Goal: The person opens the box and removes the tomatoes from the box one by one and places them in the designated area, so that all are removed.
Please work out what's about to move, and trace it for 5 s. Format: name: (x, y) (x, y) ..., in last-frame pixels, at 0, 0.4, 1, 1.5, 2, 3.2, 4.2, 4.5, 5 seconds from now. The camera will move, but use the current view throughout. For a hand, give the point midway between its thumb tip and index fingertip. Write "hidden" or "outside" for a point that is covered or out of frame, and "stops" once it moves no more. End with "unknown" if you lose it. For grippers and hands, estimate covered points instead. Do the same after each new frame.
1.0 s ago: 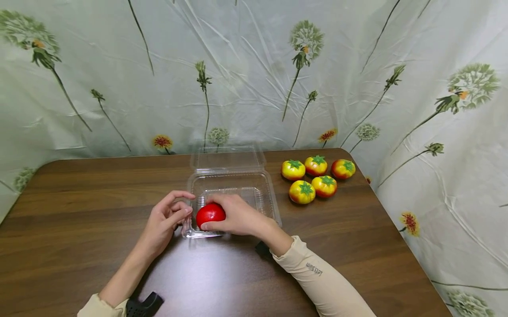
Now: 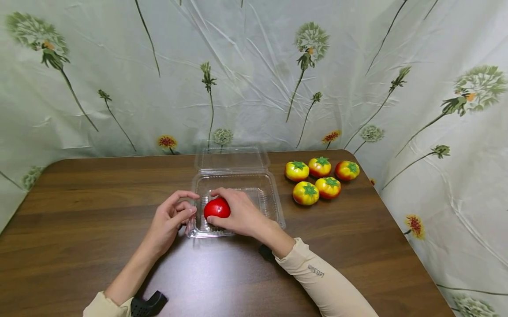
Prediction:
red and yellow tomato: (217, 210) (218, 211) (223, 204) (225, 195) (231, 190) (237, 185) (279, 172) (298, 169) (322, 169)
right hand: (206, 208) (205, 210) (215, 204) (216, 196) (226, 190) (229, 185) (273, 170) (292, 167) (318, 166)

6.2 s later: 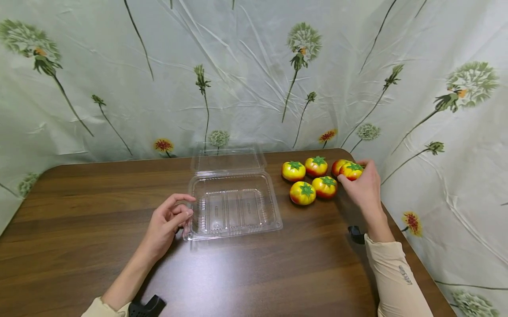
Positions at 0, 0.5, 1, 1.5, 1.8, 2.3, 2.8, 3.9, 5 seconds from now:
red and yellow tomato: (352, 173) (350, 176) (348, 177) (351, 177) (353, 178) (351, 184) stops
right hand: (349, 168) (347, 171) (345, 171) (347, 171) (350, 174) (348, 180) (348, 179) (347, 183) (347, 167)

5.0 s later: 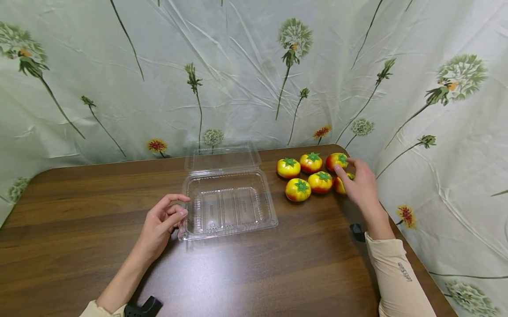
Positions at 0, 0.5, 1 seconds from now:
right hand: (341, 163) (329, 162) (317, 166)

